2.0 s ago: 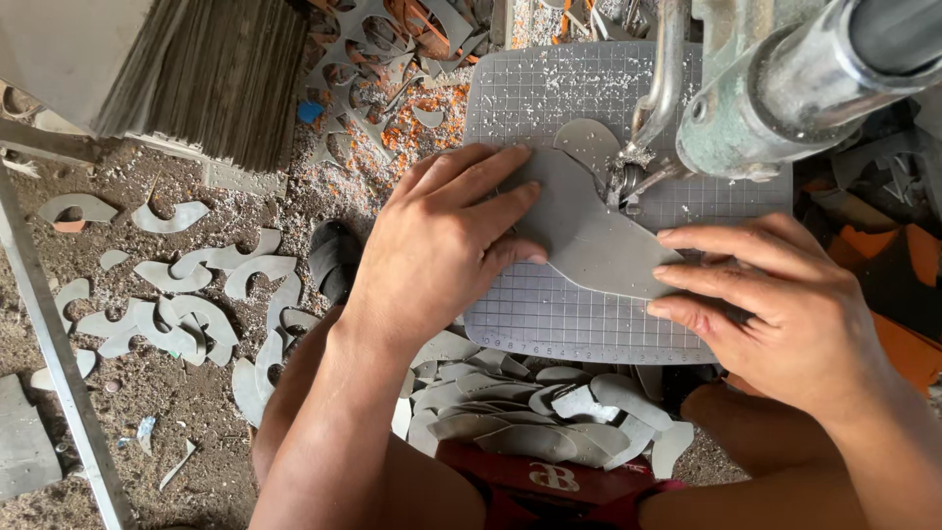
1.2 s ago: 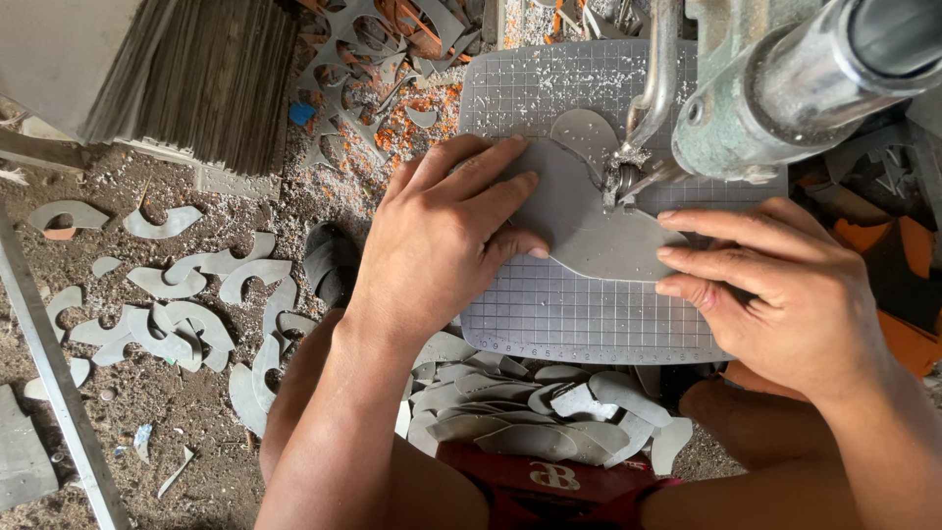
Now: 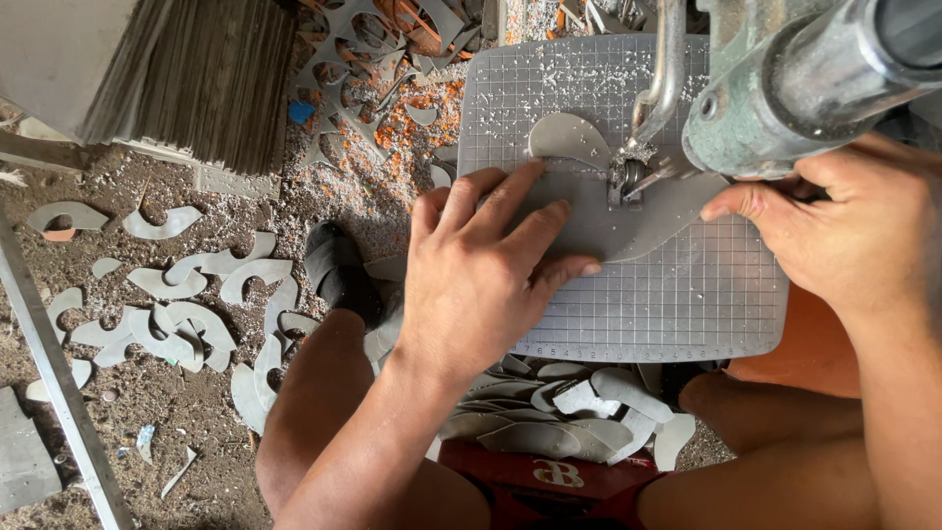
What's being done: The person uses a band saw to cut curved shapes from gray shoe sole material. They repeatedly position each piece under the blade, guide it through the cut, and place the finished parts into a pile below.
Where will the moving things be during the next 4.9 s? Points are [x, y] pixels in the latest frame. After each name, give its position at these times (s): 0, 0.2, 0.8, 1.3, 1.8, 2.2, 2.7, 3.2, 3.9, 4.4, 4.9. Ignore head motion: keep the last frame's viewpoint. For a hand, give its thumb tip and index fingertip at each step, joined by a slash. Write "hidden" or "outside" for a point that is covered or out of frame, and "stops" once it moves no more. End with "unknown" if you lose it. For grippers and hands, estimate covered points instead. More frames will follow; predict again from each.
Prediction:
curved gray sole blank: [618, 224] [619, 220] [625, 214] [611, 218] [611, 210] [612, 191] [609, 176] [603, 169] [599, 166] [594, 153] [588, 143]
left hand: [590, 275]/[557, 212] [597, 272]/[563, 221] [631, 269]/[592, 230] [553, 304]/[547, 251] [593, 310]/[568, 262] [625, 308]/[595, 267] [655, 299]/[611, 262] [592, 231]/[574, 209] [571, 266]/[575, 206] stops
right hand: [725, 182]/[750, 170] [727, 152]/[729, 146] [734, 108]/[756, 110] [651, 265]/[675, 229] [660, 228]/[676, 193] [661, 215]/[678, 183] [667, 191]/[671, 173] [647, 244]/[676, 218] [613, 287]/[657, 245] [633, 270]/[666, 230] [643, 253]/[677, 215]

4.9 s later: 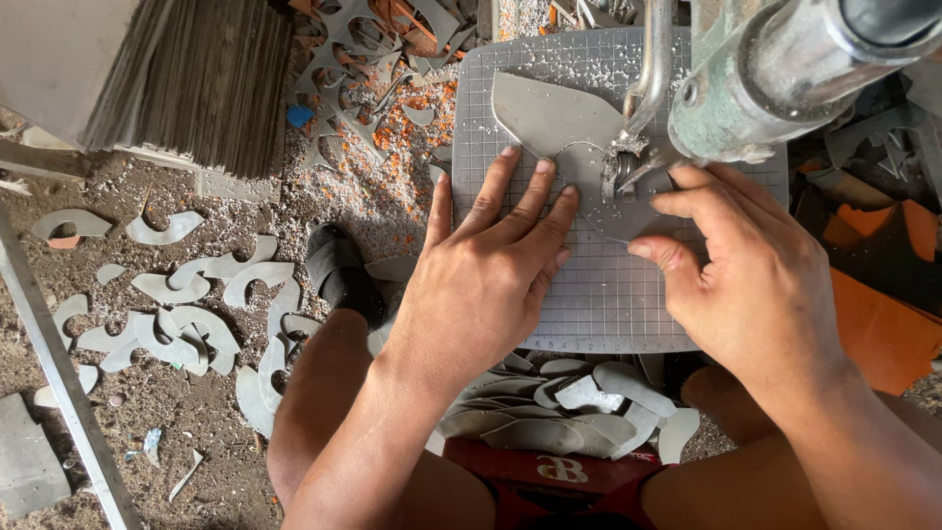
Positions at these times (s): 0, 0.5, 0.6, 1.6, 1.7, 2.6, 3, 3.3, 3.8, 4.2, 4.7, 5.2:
curved gray sole blank: [581, 132] [571, 123] [570, 123] [552, 113] [552, 112] [546, 100] [546, 89] [497, 83] [197, 252] stops
curved gray sole blank: hidden hidden hidden hidden hidden hidden hidden hidden hidden hidden [613, 420] [633, 277]
small gray crescent cutout: hidden hidden hidden hidden hidden [574, 140] [582, 119] stops
left hand: [559, 254]/[569, 193] [559, 254]/[573, 195] [557, 255]/[575, 195] [558, 249]/[572, 183] [557, 249]/[571, 183] [560, 235]/[562, 152] [502, 132]/[480, 76] [397, 142]/[382, 134] [217, 280]/[179, 269] [274, 268]/[236, 243] [322, 250]/[282, 221] [568, 312]/[559, 263]
right hand: [638, 241]/[671, 202] [648, 222]/[679, 192] [649, 219]/[677, 189] [650, 187]/[680, 177] [652, 186]/[684, 175] [649, 175]/[677, 171] [681, 152]/[682, 156] [833, 105]/[843, 92] [596, 353]/[607, 345] [579, 356]/[578, 348] [710, 450]/[678, 410] [677, 457]/[647, 394]

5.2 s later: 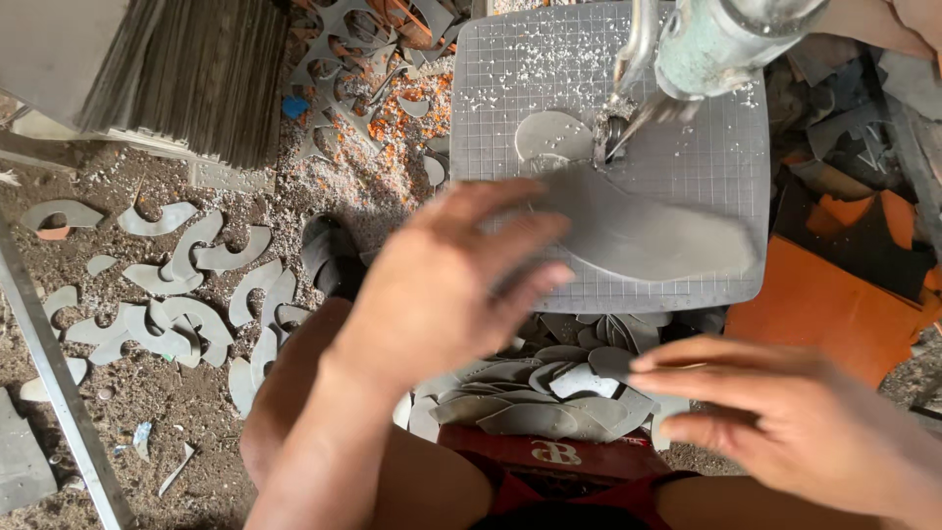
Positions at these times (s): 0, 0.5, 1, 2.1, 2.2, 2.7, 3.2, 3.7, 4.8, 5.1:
curved gray sole blank: [626, 236] [592, 204] [586, 195] [580, 195] [579, 196] [579, 182] [587, 181] [605, 176] [610, 170] [613, 172]
left hand: [561, 272]/[554, 224] [568, 249]/[552, 166] [552, 228]/[538, 131] [538, 219]/[523, 131] [535, 216]/[522, 127] [530, 198]/[524, 109] [534, 203]/[519, 113] [560, 217]/[528, 136] [599, 219]/[564, 168] [609, 217]/[576, 172]
right hand: [667, 424]/[639, 362] [652, 289]/[655, 252] [654, 267]/[650, 233] [656, 271]/[649, 231] [657, 261]/[650, 224] [651, 249]/[646, 211] [673, 231]/[654, 203] [695, 183]/[695, 146] [724, 71]/[739, 57] [739, 54]/[756, 52]

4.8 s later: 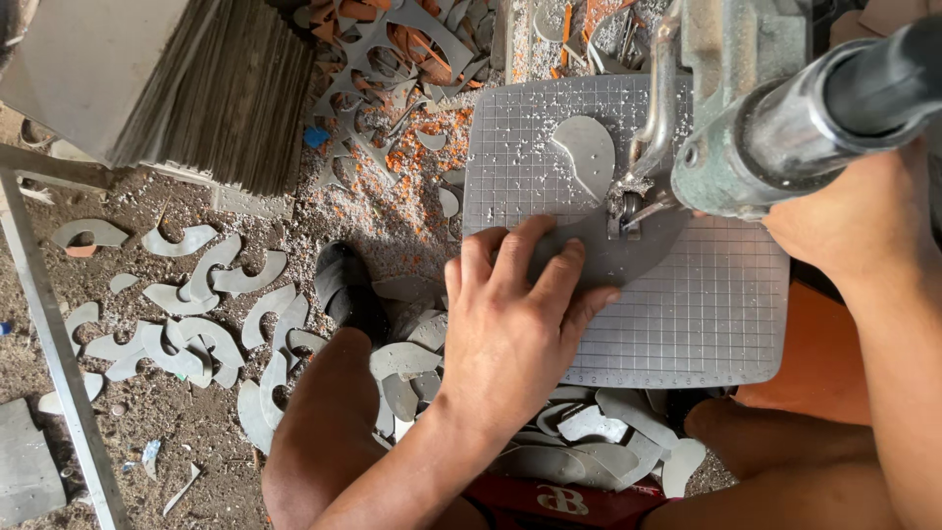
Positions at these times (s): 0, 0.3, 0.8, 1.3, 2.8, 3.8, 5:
curved gray sole blank: [621, 247] [624, 246] [614, 253] [611, 245] [607, 213] [606, 195] [587, 176]
left hand: [609, 299]/[575, 248] [619, 298]/[587, 252] [541, 318]/[544, 272] [570, 335]/[549, 296] [652, 328]/[610, 311] [558, 282]/[579, 243] [580, 298]/[583, 231]
right hand: [735, 155]/[750, 144] [750, 134]/[768, 135] [658, 276]/[678, 236] [665, 255]/[671, 217] [668, 235]/[670, 228] [614, 314]/[655, 275] [648, 278]/[670, 244]

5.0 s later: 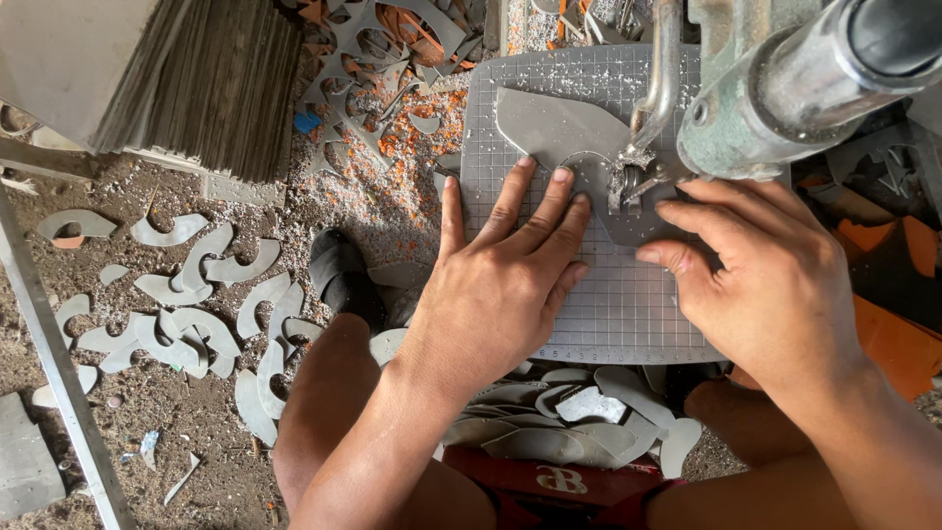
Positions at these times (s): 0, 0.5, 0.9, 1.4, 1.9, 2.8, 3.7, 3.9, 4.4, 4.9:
curved gray sole blank: [584, 144] [578, 132] [573, 127] [567, 117] [563, 114] [528, 81] hidden hidden [294, 305] [294, 305]
curved gray sole blank: hidden hidden hidden hidden hidden hidden [598, 451] [671, 393] [655, 260] [653, 235]
left hand: [579, 271]/[581, 201] [590, 272]/[583, 197] [603, 276]/[579, 193] [616, 275]/[580, 186] [624, 277]/[579, 184] [467, 154]/[431, 112] [332, 253]/[293, 218] [456, 280]/[448, 251] [585, 332]/[559, 299] [587, 298]/[564, 263]
right hand: [649, 249]/[671, 212] [656, 232]/[675, 200] [668, 215]/[674, 196] [668, 203]/[677, 191] [659, 194]/[678, 176] [854, 90]/[850, 68] [596, 433]/[570, 384] [710, 367]/[700, 302] [704, 312]/[705, 230] [716, 247]/[706, 189]

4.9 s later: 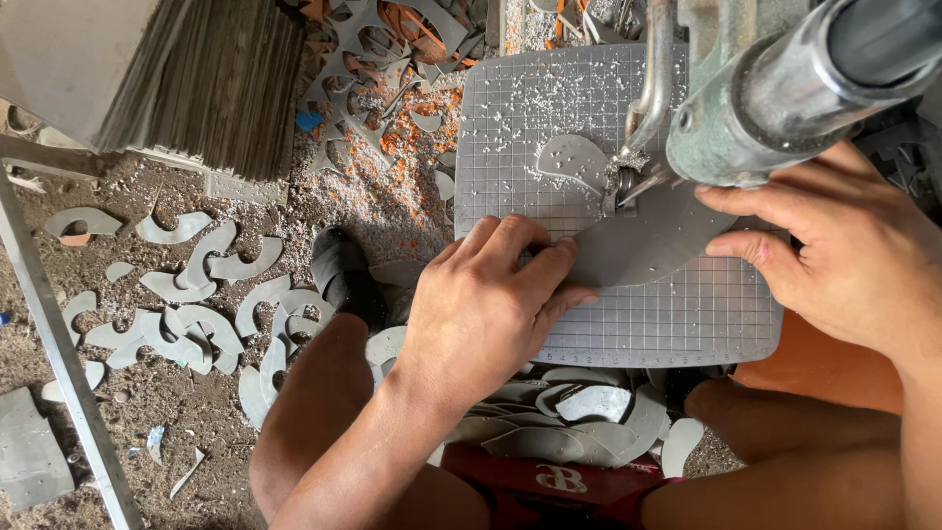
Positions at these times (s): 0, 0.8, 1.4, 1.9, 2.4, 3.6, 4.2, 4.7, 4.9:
curved gray sole blank: [655, 236] [642, 232] [629, 229] [626, 225] [631, 218] [635, 221] [637, 210] [644, 219] [642, 219]
left hand: [588, 300]/[564, 264] [571, 271]/[547, 230] [558, 247]/[525, 207] [554, 225]/[514, 180] [554, 193]/[509, 143] [609, 286]/[564, 199] [618, 257]/[567, 164] [598, 226]/[574, 139] [592, 213]/[583, 124]
right hand: [719, 247]/[710, 189] [702, 260]/[719, 196] [685, 269]/[712, 207] [678, 279]/[713, 222] [672, 275]/[712, 234] [700, 303]/[700, 255] [658, 311]/[677, 262] [628, 303]/[657, 259] [615, 299]/[647, 258]

